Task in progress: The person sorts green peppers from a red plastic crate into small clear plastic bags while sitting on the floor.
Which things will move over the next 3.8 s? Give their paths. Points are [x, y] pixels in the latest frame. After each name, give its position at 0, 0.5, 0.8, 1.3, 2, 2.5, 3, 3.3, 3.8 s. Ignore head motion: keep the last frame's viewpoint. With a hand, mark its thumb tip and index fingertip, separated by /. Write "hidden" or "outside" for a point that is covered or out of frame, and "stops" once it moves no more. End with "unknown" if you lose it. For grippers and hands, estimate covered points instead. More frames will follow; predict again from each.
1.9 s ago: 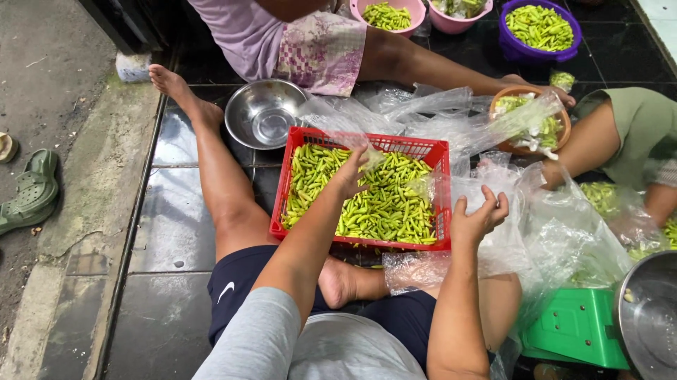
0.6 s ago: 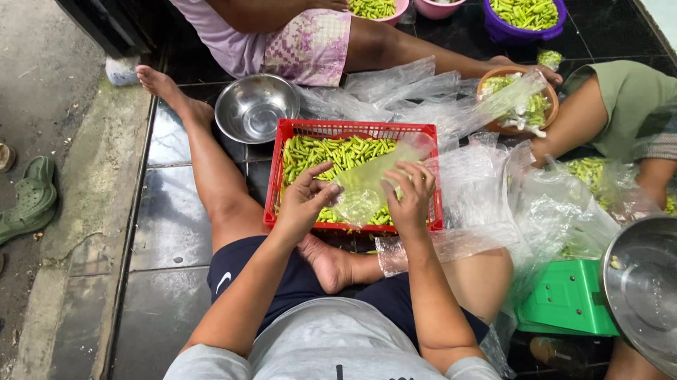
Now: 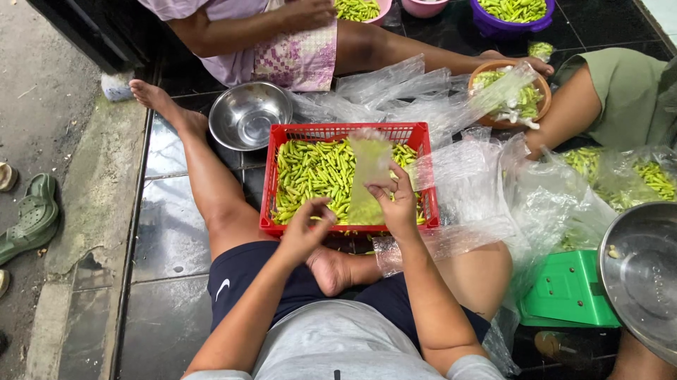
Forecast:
small clear plastic bag: [369, 174] [340, 191] [330, 184] [340, 209] [342, 188] [335, 214] [339, 209] [338, 208] [339, 199]
left hand: [335, 219]/[330, 198] [323, 197]/[317, 195] [339, 203]/[332, 203] [328, 205]/[327, 205] [319, 207]/[316, 195] [329, 222]/[328, 206] [332, 218]/[331, 208] [324, 209]/[317, 201] [333, 205]/[329, 207]
right hand: [369, 189]/[389, 162] [370, 194]/[368, 176] [347, 201]/[344, 196] [352, 204]/[348, 208] [339, 211]/[340, 213] [338, 210]/[337, 212] [341, 212]/[344, 210] [331, 223]/[339, 199] [334, 216]/[335, 215]

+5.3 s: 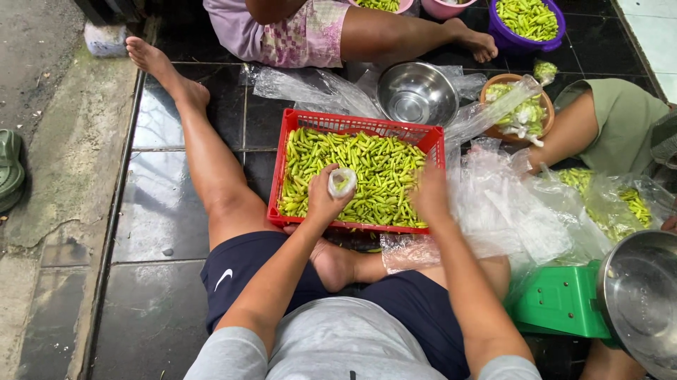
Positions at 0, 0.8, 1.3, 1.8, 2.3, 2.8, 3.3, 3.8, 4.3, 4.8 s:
handful of green peppers: hidden hidden [378, 187] [353, 185] [347, 183] [343, 185] [337, 194] hidden hidden hidden
right hand: [410, 193]/[422, 170] [345, 219]/[356, 201] [376, 201]/[372, 191] [360, 191]/[354, 182] [355, 187]/[338, 173] [349, 184]/[353, 171] [344, 198]/[340, 192] [340, 186]/[337, 179] [368, 228]/[376, 197] [365, 222]/[361, 205]

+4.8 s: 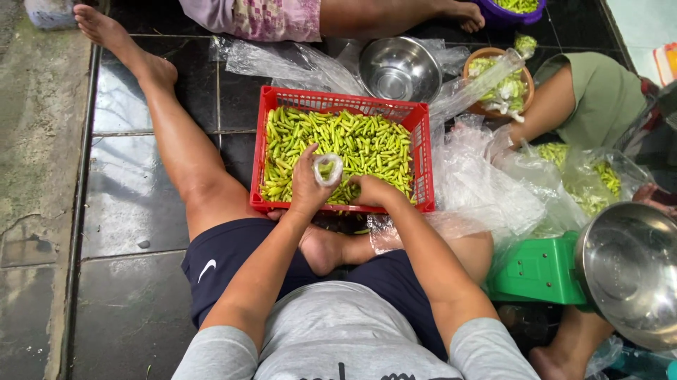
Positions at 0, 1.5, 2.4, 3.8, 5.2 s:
right hand: [352, 203]/[347, 186] [353, 160]/[352, 153] [350, 197]/[344, 180] [331, 163]/[327, 165] [331, 198]/[340, 182]

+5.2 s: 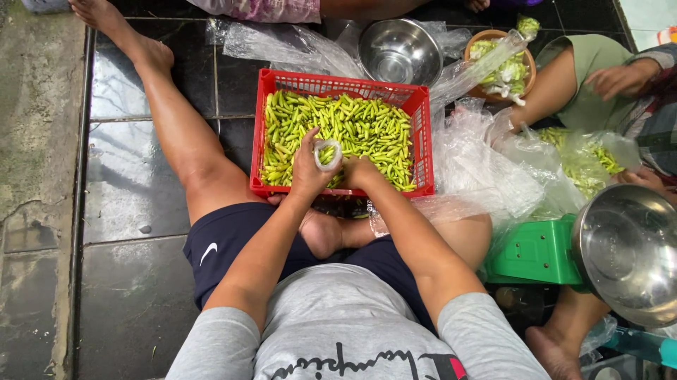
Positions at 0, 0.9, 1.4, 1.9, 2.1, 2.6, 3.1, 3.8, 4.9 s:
small clear plastic bag: [327, 155] [331, 158] [331, 160] [327, 161] [330, 157] [351, 147] [354, 202] [342, 228] [375, 244]
left hand: [340, 161]/[316, 127] [342, 163]/[322, 131] [343, 167]/[322, 132] [344, 167]/[322, 130] [344, 164]/[322, 128] [358, 173]/[335, 133] [356, 225]/[356, 184] [324, 258]/[319, 224] [337, 274]/[337, 240]
right hand: [333, 185]/[342, 169] [366, 156]/[360, 144] [340, 158]/[324, 149] [325, 156]/[323, 153] [338, 159]/[338, 146] [360, 130]/[361, 121] [367, 192]/[358, 188] [400, 205]/[399, 201] [477, 218]/[451, 218]

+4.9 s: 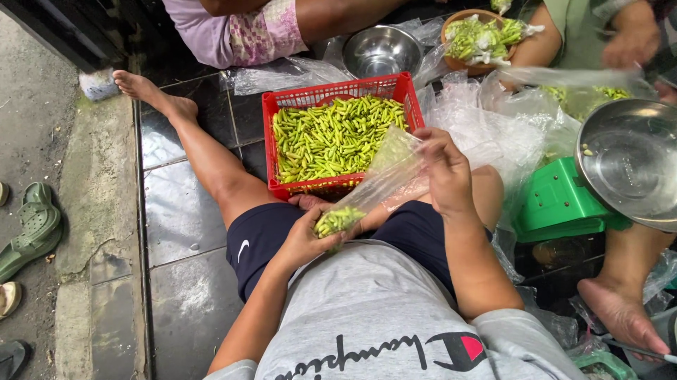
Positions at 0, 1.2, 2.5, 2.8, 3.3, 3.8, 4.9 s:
small clear plastic bag: [365, 195] [318, 151] [348, 194] [356, 203] [363, 212] [361, 218] [395, 50]
left hand: [344, 236]/[338, 207] [305, 158]/[333, 174] [347, 195]/[332, 159] [355, 202]/[350, 170] [353, 196]/[350, 178] [362, 209]/[352, 196] [325, 205]/[323, 197]
right hand: [436, 143]/[420, 154] [374, 166]/[377, 194] [355, 198]/[350, 174] [351, 199]/[351, 177] [359, 198]/[367, 196] [358, 226]/[351, 204] [413, 46]/[410, 52]

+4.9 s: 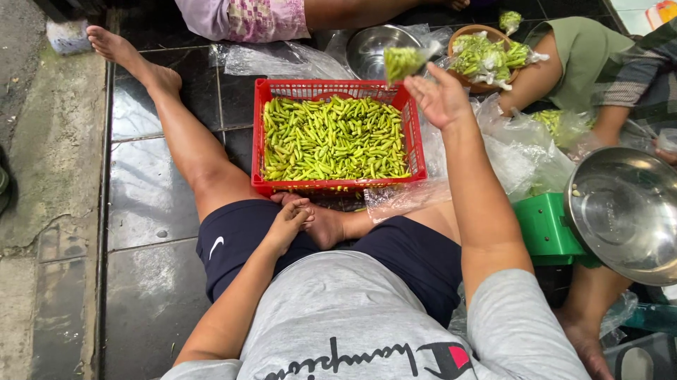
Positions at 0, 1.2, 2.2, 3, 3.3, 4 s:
small clear plastic bag: [405, 61] hidden [390, 70] stops
small clear plastic bag: [413, 198] [389, 160] [353, 179] [343, 208] [350, 208] [343, 212]
left hand: [309, 209]/[308, 201] [365, 216]/[366, 198] [330, 198]/[330, 201] [337, 211]/[333, 201] [346, 222]/[343, 209] [343, 219]/[341, 205]
right hand: [426, 63]/[420, 66] [388, 159]/[366, 154] [357, 198]/[355, 206] [344, 218]/[352, 212] [358, 206]/[357, 212] [348, 207]/[344, 201]

